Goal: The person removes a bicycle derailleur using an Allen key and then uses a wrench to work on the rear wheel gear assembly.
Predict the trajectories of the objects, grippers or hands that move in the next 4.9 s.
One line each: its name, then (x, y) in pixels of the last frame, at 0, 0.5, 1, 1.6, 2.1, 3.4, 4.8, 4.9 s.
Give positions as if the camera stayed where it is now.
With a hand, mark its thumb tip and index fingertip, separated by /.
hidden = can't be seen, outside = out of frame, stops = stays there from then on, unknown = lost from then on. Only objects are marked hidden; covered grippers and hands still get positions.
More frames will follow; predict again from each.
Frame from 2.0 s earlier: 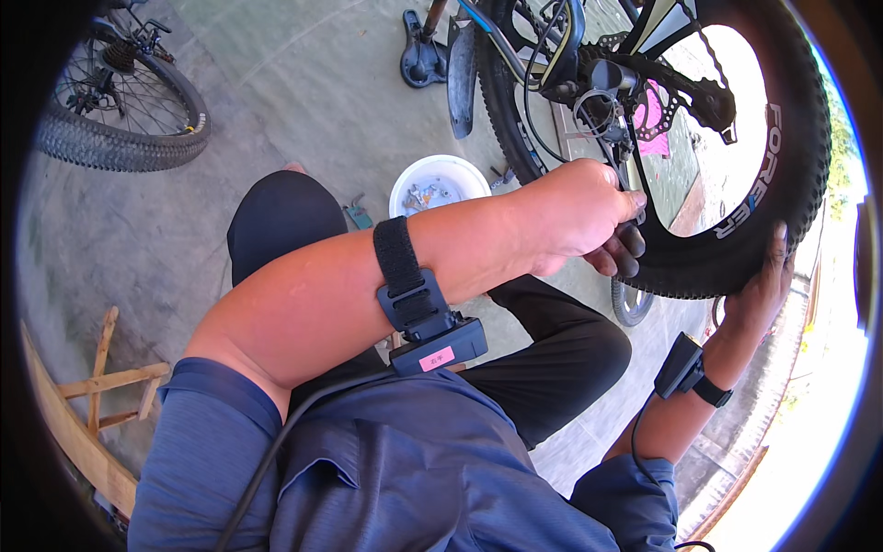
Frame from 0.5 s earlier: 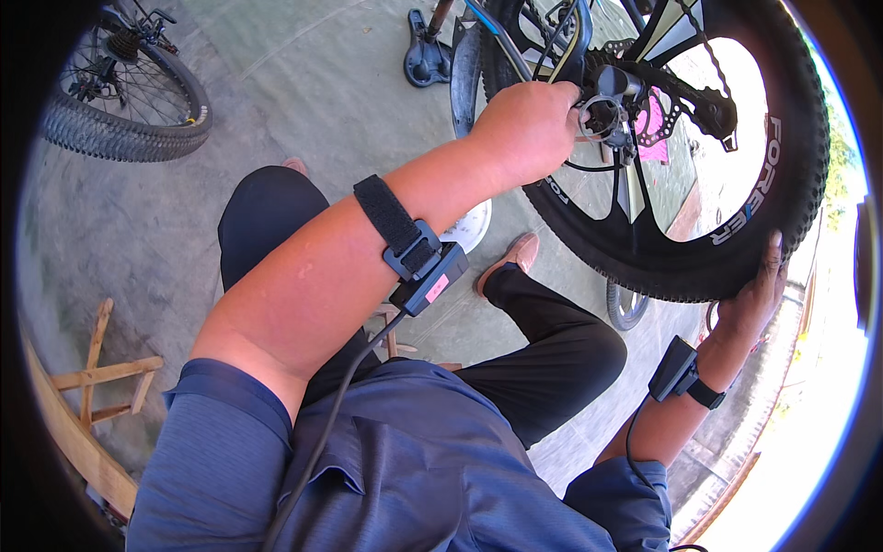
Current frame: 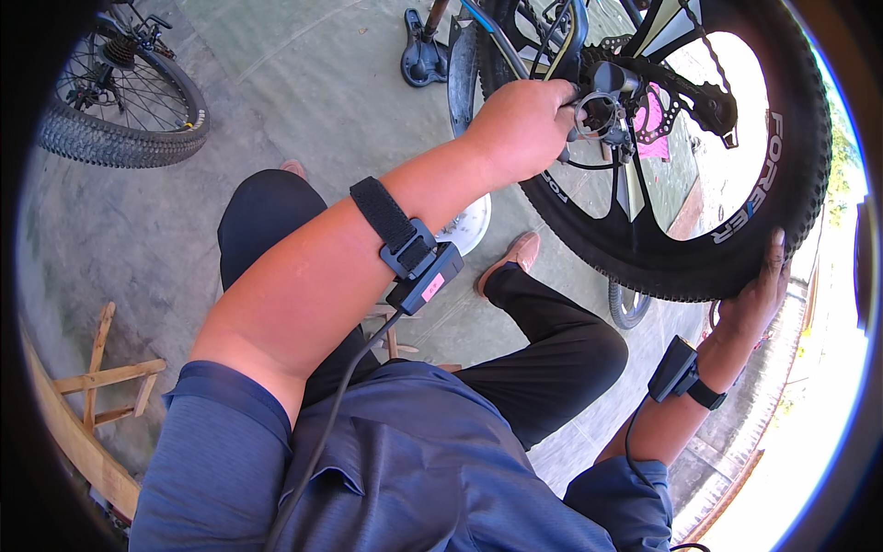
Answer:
small Allen key: (574, 127) (577, 132) (586, 190) (590, 198) (594, 154) (600, 162) (569, 158) (573, 159)
left hand: (581, 116)/(570, 119) (567, 103)/(552, 100) (571, 112)/(586, 127) (590, 120)/(605, 147) (595, 118)/(593, 135) (591, 122)/(575, 139) (520, 103)/(534, 104) (533, 124)/(545, 128)
right hand: (779, 237)/(772, 218) (780, 235)/(771, 218) (792, 242)/(780, 224) (803, 263)/(789, 242) stops

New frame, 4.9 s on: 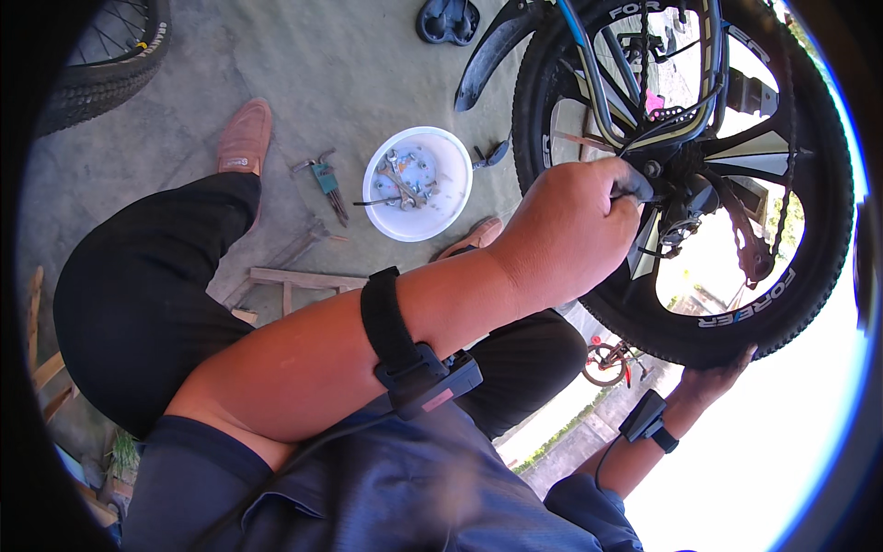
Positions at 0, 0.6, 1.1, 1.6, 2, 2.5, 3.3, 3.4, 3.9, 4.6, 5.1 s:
small Allen key: (643, 248) (651, 221) (642, 198) (634, 179) (589, 124) (371, 27) (285, 97) stops
large black Allen key: (378, 201) (378, 201) (378, 201) (378, 201) (378, 201) (378, 201) (378, 201) (378, 201) (390, 201) (388, 220) (507, 166)
left hand: (624, 200)/(627, 202) (647, 225)/(635, 223) (604, 215)/(622, 200) (633, 193)/(637, 207) (612, 159)/(602, 155) (419, 53)/(402, 49) (324, 166)/(336, 154) (336, 202)/(341, 196) (358, 226)/(358, 219) (369, 217)/(366, 210) (495, 194)/(463, 191)
right hand: (754, 350)/(745, 324) (752, 348)/(744, 321) (746, 337)/(741, 311) (744, 331)/(739, 310) (746, 330)/(741, 308) (749, 328)/(745, 321) (712, 336)/(716, 321) (708, 341)/(711, 327) (682, 371)/(687, 355) (681, 358)/(685, 336) (707, 342)/(708, 310)

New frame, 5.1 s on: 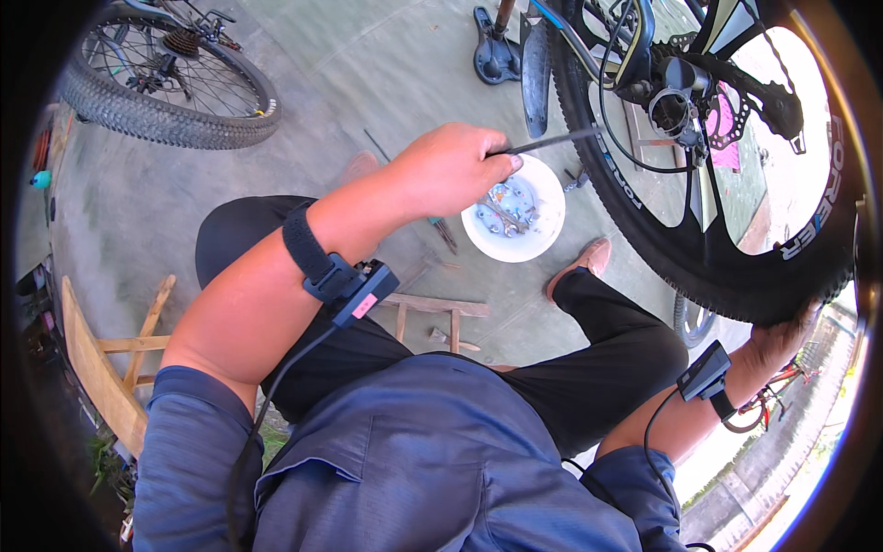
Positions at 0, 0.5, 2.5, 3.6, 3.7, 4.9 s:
large black Allen key: (531, 145) (588, 120) (584, 101) (530, 203) (534, 177) (581, 160)
left hand: (514, 162)/(497, 171) (573, 136)/(553, 134) (576, 110)/(563, 106) (557, 151)/(561, 163) (552, 147)/(560, 159) (575, 180)/(560, 168)
right hand: (814, 302)/(811, 267) (832, 287)/(821, 253) (827, 284)/(820, 251) (824, 288)/(819, 250) stops

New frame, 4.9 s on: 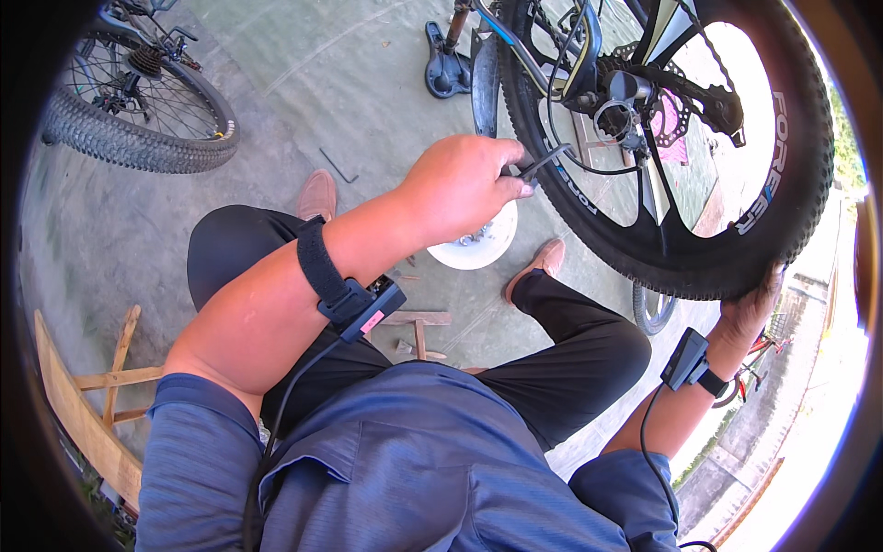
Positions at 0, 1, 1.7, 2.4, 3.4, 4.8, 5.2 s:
large black Allen key: (531, 168) (557, 127) (571, 142) (575, 145) (635, 185) (596, 168) (597, 166)
left hand: (526, 187)/(512, 177) (565, 136)/(553, 127) (575, 154)/(558, 150) (579, 153)/(557, 154) (647, 175)/(651, 196) (601, 189)/(588, 198) (604, 190)/(589, 199)
right hand: (777, 264)/(770, 231) (777, 268)/(769, 233) (777, 269)/(769, 234) (776, 267)/(769, 235) (768, 268)/(765, 236) (712, 115)/(746, 91) (708, 86)/(705, 75)

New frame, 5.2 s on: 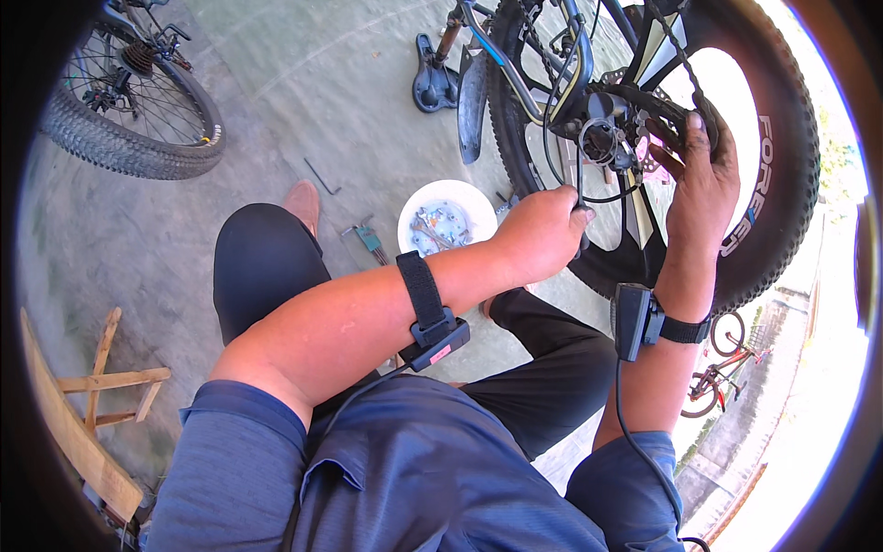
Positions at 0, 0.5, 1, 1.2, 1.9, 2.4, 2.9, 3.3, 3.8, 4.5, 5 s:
large black Allen key: (579, 190) (574, 187) (557, 179) (554, 177) (551, 172) (562, 192) (557, 188) (550, 180) (538, 180) (504, 169) (494, 156)
black FOREVER bicycle wheel: (642, 124) (642, 124) (642, 124) (642, 124) (642, 124) (642, 124) (642, 124) (642, 124) (627, 131) (605, 117) (598, 111)
left hand: (585, 214)/(570, 222) (576, 212)/(556, 211) (554, 199)/(536, 193) (552, 197)/(535, 191) (548, 194)/(529, 187) (556, 213)/(540, 210) (550, 208)/(536, 201) (545, 199)/(529, 194) (536, 201)/(523, 190) (506, 182)/(497, 177) (498, 174)/(492, 170)
right hand: (695, 117)/(693, 105) (698, 118)/(696, 103) (693, 116)/(694, 103) (692, 117)/(694, 101) (691, 119)/(694, 100) (697, 139)/(713, 120) (716, 156)/(715, 144) (800, 247)/(822, 230) (662, 311)/(677, 281) (642, 283)/(654, 276) (645, 282)/(661, 273)

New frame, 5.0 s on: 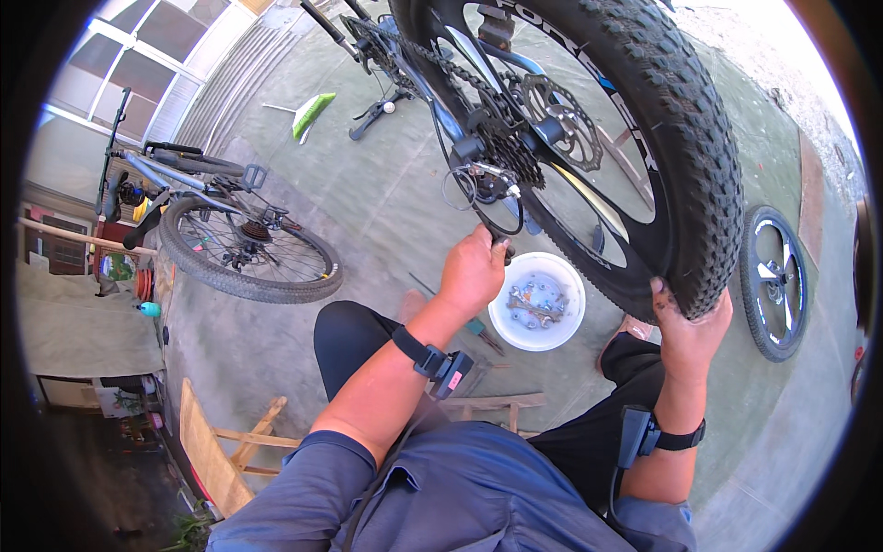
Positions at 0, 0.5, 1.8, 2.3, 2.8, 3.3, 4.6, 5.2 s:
large black Allen key: (490, 229) (488, 228) (482, 223) (485, 224) (431, 224) (360, 205) (326, 220) (329, 216)
black FOREVER bicycle wheel: (552, 135) (552, 136) (542, 134) (544, 133) (550, 131) (598, 117) (596, 121) (587, 128)
left hand: (499, 242)/(497, 240) (495, 240)/(492, 240) (490, 236)/(487, 236) (491, 234)/(491, 236) (453, 235)/(456, 238) (382, 204)/(394, 206) (323, 217)/(342, 215) (338, 215)/(355, 214)
right hand: (656, 283)/(682, 261) (656, 287)/(682, 259) (653, 284)/(675, 261) (653, 279)/(675, 259) (656, 275)/(676, 258) (703, 268)/(722, 242) (728, 58)/(753, 46) (746, 145)/(778, 118)

